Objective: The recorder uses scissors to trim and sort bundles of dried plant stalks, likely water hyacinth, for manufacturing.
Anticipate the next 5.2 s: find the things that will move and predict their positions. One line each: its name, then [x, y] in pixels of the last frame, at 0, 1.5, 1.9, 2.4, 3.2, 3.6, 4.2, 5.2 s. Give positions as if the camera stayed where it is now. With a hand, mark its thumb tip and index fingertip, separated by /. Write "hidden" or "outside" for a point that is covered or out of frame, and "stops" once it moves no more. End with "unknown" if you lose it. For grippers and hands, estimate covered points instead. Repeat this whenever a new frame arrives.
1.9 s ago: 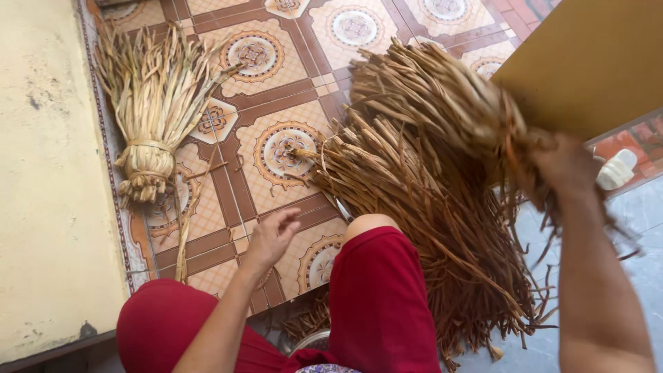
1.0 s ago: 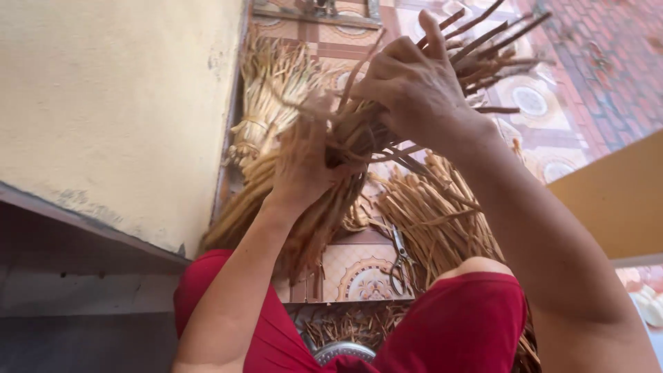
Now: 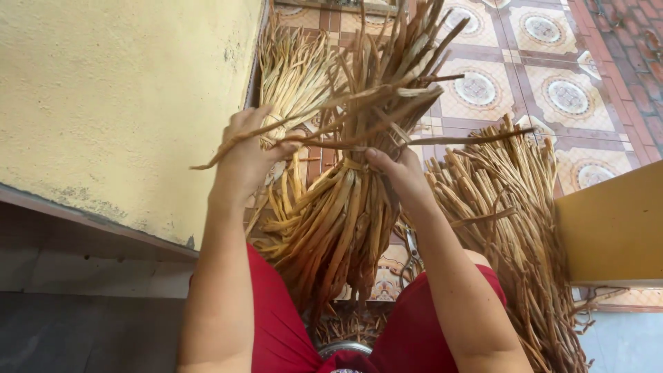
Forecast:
bundle of brown dried stalks: [357, 161] [345, 171] [331, 172] [369, 205] [318, 167] [311, 168] [311, 169] [325, 179]
dried stalk binding strip: [354, 165] [354, 185] [336, 181] [357, 231] [321, 181] [319, 183] [328, 191] [331, 195]
left hand: [297, 140]/[280, 117] [352, 162]/[354, 160] [318, 145]/[334, 147] [375, 209]/[374, 205] [333, 146]/[340, 145] [319, 141]/[320, 135] [327, 144]/[322, 132] [338, 158]/[340, 150]
right hand: [371, 154]/[372, 148] [413, 124]/[402, 130] [381, 166]/[393, 134] [389, 121]/[395, 108] [421, 109]/[413, 118] [341, 177]/[341, 168] [344, 216]/[340, 212] [349, 152]/[361, 145]

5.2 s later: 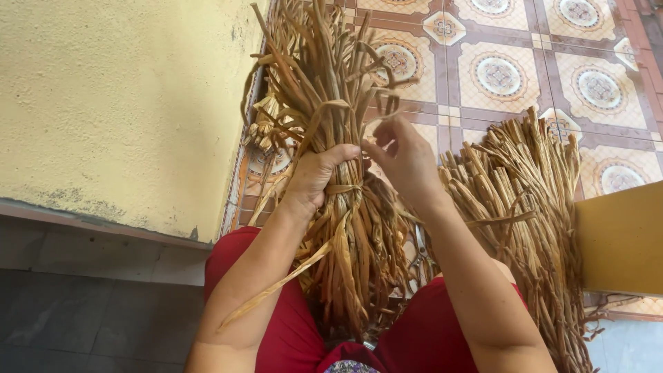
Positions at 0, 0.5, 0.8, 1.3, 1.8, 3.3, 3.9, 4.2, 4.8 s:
bundle of brown dried stalks: [340, 171] [325, 156] [320, 150] [317, 147] [312, 142] [319, 101] [285, 88] [310, 74] [460, 89]
dried stalk binding strip: [345, 189] [345, 179] [331, 175] [340, 222] [350, 272] [440, 343] [396, 156] [340, 217] [342, 225]
left hand: [354, 150]/[356, 142] [338, 134]/[340, 124] [336, 132]/[333, 122] [336, 128]/[335, 119] [323, 115]/[320, 104] [327, 36]/[312, 49] [277, 166]/[269, 165] [265, 199]/[259, 193] [276, 29]/[270, 23]
right hand: [365, 145]/[378, 138] [371, 187]/[375, 177] [372, 232]/[361, 198] [341, 196]/[346, 191] [350, 259]/[357, 249] [478, 366]/[471, 369] [393, 171]/[388, 158] [347, 248]/[344, 240] [363, 153]/[337, 149]

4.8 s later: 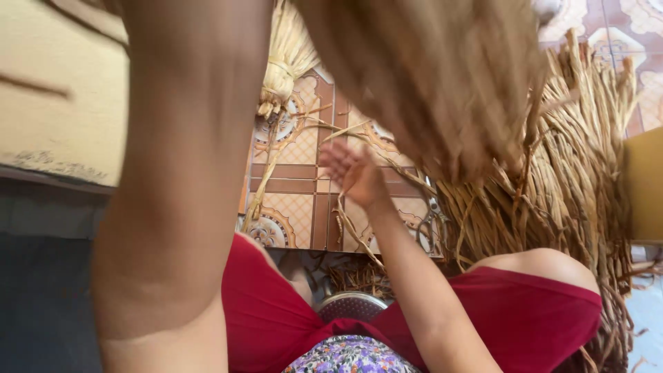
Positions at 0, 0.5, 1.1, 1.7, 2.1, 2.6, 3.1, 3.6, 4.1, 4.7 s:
bundle of brown dried stalks: [435, 73] [255, 186] [302, 213] [338, 201] [330, 177] [351, 185] stops
metal scissors: [432, 214] hidden hidden hidden hidden [448, 213] [439, 215] [441, 213] [477, 228] [436, 251]
left hand: [192, 34]/[199, 25] [154, 167]/[160, 141] [210, 247]/[200, 245] [179, 270]/[186, 268] [282, 188]/[283, 184] [326, 168]/[318, 166] [355, 160]/[349, 148] [345, 161]/[342, 159] [365, 162]/[367, 159] [388, 204]/[390, 203]
right hand: [363, 143]/[335, 140] [389, 153]/[376, 137] [393, 176]/[380, 167] [409, 175]/[392, 172] [428, 195]/[414, 189] [448, 219]/[453, 209] [430, 222]/[442, 211] [434, 222]/[453, 215] [463, 225]/[468, 223] [421, 247]/[428, 241]

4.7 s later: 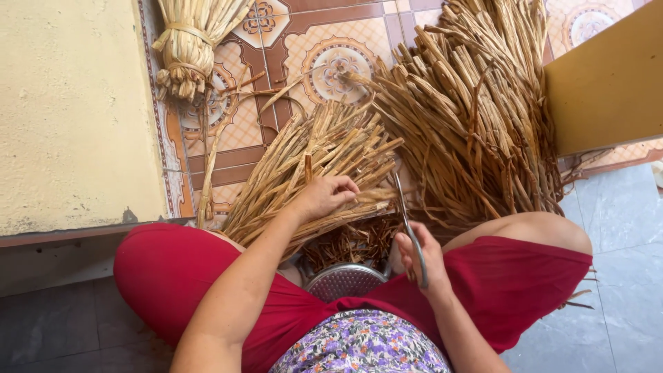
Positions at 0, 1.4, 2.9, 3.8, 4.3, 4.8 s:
metal scissors: [408, 230] [398, 194] [394, 186] [389, 196] [401, 190] [398, 194]
long pale dried stalk: [208, 174] [195, 100] [170, 57] [220, 107] [261, 109] [273, 158]
left hand: [353, 196]/[355, 194] [165, 72]/[158, 31] [224, 95]/[226, 94] [228, 128]/[230, 136] [261, 131]/[273, 135] [263, 177]/[260, 176]
right hand: [396, 236]/[401, 225] [397, 201]/[395, 200] [393, 195]/[392, 193] [388, 197]/[395, 190] [394, 199]/[412, 185] [388, 201]/[406, 186]

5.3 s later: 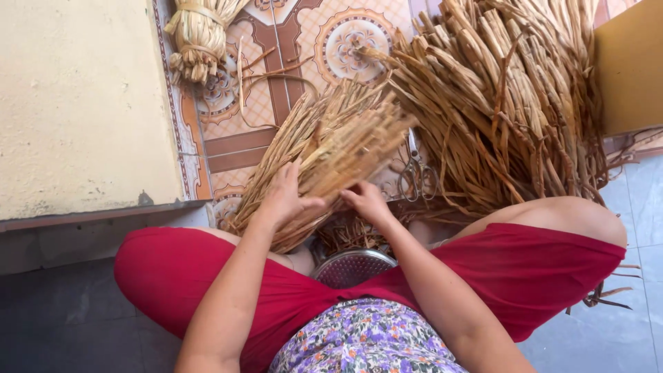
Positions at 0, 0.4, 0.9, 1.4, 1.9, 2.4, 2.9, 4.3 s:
bundle of brown dried stalks: [316, 166] [311, 163] [310, 157] [309, 151] stops
metal scissors: [414, 166] [414, 166] [414, 166] [414, 166] [414, 159] [417, 158] [423, 165] [391, 236]
left hand: [323, 198]/[300, 161] [300, 188]/[276, 142] [284, 165]/[283, 154] [281, 152]/[271, 140] [267, 147]/[263, 144] [308, 177]/[288, 177] [347, 199]/[343, 187] [333, 185]/[338, 182]
right hand: [343, 192]/[346, 191] [364, 158]/[361, 161] [368, 178]/[366, 186] [353, 155]/[357, 145] [401, 163]/[419, 160] [411, 176]/[424, 167] [415, 166]/[423, 161] [379, 238]/[386, 227]

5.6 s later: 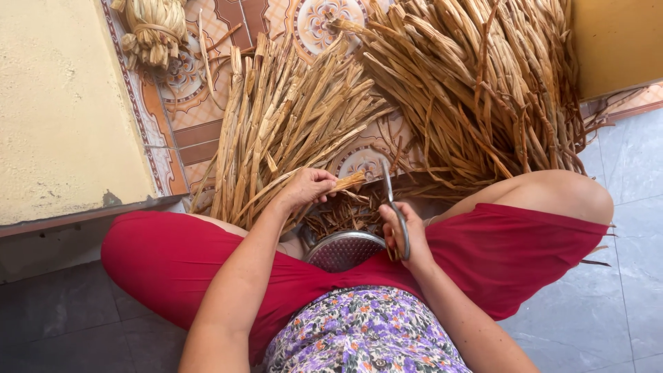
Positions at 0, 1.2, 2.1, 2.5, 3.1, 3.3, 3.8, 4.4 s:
metal scissors: [394, 209] [380, 194] [390, 191] [410, 191] [392, 190] [390, 192] [364, 177] [366, 183]
left hand: [336, 184]/[340, 184] [342, 138]/[336, 127] [350, 164]/[351, 158] [360, 158]/[356, 138] [341, 156]/[321, 133] [356, 193]/[348, 158] [332, 155]/[325, 142] [340, 149]/[339, 149]
right hand: [383, 208]/[385, 211] [368, 191]/[374, 191] [380, 190]/[384, 188] [401, 185]/[401, 190] [383, 188]/[384, 190] [380, 188]/[381, 191] [358, 184]/[369, 171] [364, 189]/[370, 178]

